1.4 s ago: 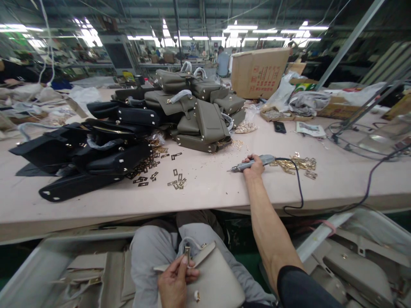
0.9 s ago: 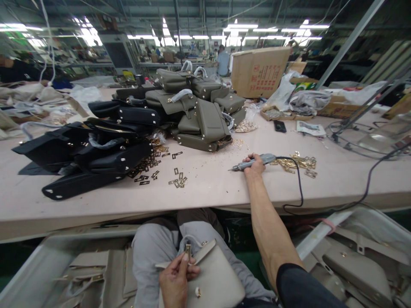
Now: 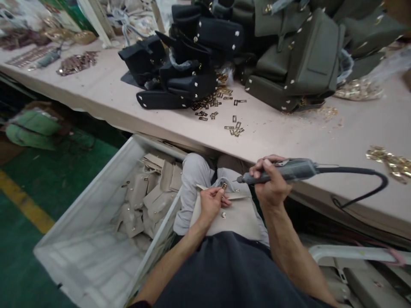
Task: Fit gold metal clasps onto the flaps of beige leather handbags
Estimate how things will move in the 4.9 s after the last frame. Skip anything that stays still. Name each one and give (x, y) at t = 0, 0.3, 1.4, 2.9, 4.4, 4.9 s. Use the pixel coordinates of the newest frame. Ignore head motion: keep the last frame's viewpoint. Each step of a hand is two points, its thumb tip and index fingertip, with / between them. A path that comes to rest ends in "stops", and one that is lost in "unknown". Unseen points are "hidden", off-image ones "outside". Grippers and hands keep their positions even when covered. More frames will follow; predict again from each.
grey corded electric screwdriver: (280, 172) (261, 179) (245, 177) (252, 174) (274, 173) (264, 171)
right hand: (268, 162)/(270, 163) (245, 170)/(246, 170) (226, 174)/(230, 173) (234, 168)/(235, 169) (257, 165)/(259, 166) (248, 164)/(252, 163)

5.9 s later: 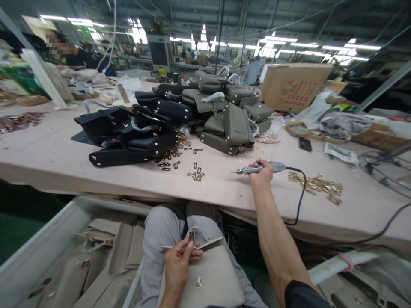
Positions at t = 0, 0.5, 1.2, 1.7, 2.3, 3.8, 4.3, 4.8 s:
grey corded electric screwdriver: (262, 169) (246, 168) (240, 165) (239, 164) (241, 165) (242, 188) (214, 221) (210, 225)
right hand: (262, 158)/(264, 162) (245, 159)/(248, 163) (239, 157)/(243, 160) (239, 156)/(242, 161) (240, 157)/(244, 162) (238, 178)/(240, 181) (203, 215)/(206, 213) (197, 219)/(200, 220)

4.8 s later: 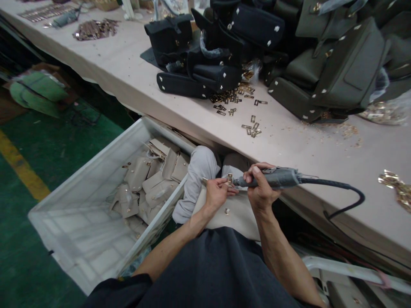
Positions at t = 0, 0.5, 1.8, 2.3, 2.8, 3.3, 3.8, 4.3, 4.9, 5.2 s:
grey corded electric screwdriver: (270, 178) (260, 178) (295, 179) (269, 179) (252, 179) (250, 178) (286, 172) (365, 145) (325, 138) (327, 139)
beige leather handbag: (231, 211) (231, 213) (230, 214) (233, 215) (234, 215) (231, 215) (228, 211) (232, 198) stops
gold metal clasp: (230, 179) (231, 181) (230, 183) (231, 183) (234, 183) (236, 187) (233, 186) (233, 179) stops
left hand: (231, 184)/(235, 183) (232, 186)/(236, 186) (229, 189)/(234, 186) (236, 188)/(236, 184) (234, 189)/(236, 182) (238, 191)/(241, 191) (234, 186)/(236, 194) (234, 180)/(234, 189) (235, 180)/(234, 186) (236, 181)/(234, 184)
right hand: (256, 167)/(258, 169) (240, 174)/(243, 172) (276, 173)/(278, 169) (253, 176)/(256, 173) (238, 186)/(240, 183) (240, 186)/(242, 184) (267, 171)/(272, 171) (363, 135)/(369, 138) (331, 129)/(336, 133) (332, 130)/(338, 135)

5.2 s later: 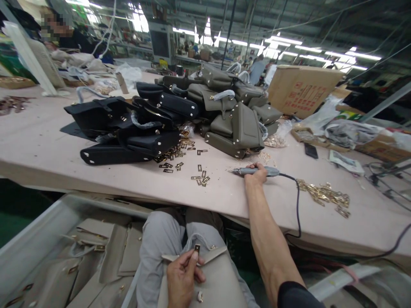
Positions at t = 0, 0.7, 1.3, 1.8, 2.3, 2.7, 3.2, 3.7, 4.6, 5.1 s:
grey corded electric screwdriver: (256, 171) (255, 170) (254, 170) (263, 173) (253, 216) (239, 231) (236, 234) (237, 237) (235, 256) (217, 258)
beige leather handbag: (202, 282) (204, 282) (203, 284) (208, 294) outside outside outside outside outside outside
gold metal clasp: (196, 249) (197, 248) (197, 248) (198, 249) (199, 256) (198, 255) (197, 255) (198, 256) (200, 260) (200, 260)
left hand: (199, 253)/(201, 253) (200, 252)/(201, 252) (199, 252)/(200, 254) (201, 255)/(202, 257) (200, 258)/(206, 265) (199, 260)/(205, 266) (199, 260)/(205, 268) (199, 260)/(206, 267) (201, 260)/(207, 271) (203, 264)/(208, 275)
right hand: (256, 164)/(260, 167) (255, 162)/(258, 166) (254, 162)/(257, 166) (260, 164)/(264, 168) (248, 205)/(252, 207) (228, 226)/(235, 219) (225, 228)/(232, 222) (226, 230)/(232, 224) (214, 259)/(218, 251) (192, 277)/(198, 279)

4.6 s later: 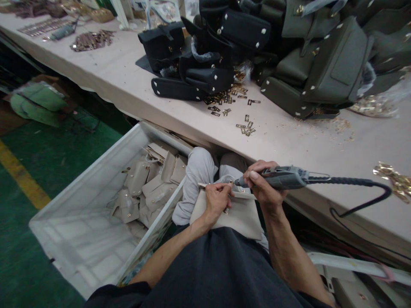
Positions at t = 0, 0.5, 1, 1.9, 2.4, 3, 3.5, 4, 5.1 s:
grey corded electric screwdriver: (275, 178) (256, 175) (257, 177) (266, 179) (262, 178) (269, 177) (270, 183) (289, 179) (283, 177)
right hand: (254, 174)/(257, 172) (232, 178)/(235, 183) (234, 180)/(239, 180) (244, 178)/(249, 181) (239, 180)/(246, 182) (250, 165)/(254, 176) (251, 169)/(253, 180) (267, 168)/(269, 170) (270, 168)/(271, 169)

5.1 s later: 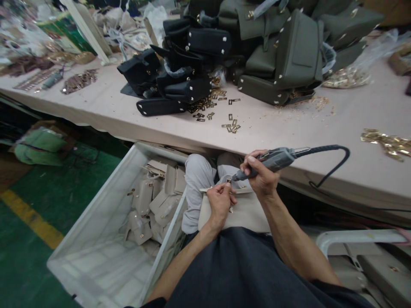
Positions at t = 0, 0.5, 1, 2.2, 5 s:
grey corded electric screwdriver: (266, 163) (246, 151) (247, 151) (253, 162) (355, 116)
beige leather handbag: (236, 212) (238, 210) (237, 209) (235, 211) (239, 204)
left hand: (231, 182)/(235, 189) (230, 179)/(232, 187) (231, 181)/(234, 189) (231, 183)/(234, 189) (230, 180)/(231, 177)
right hand: (252, 158)/(254, 158) (252, 152)/(244, 144) (257, 149)/(247, 139) (232, 163)/(238, 158) (348, 107)/(353, 110)

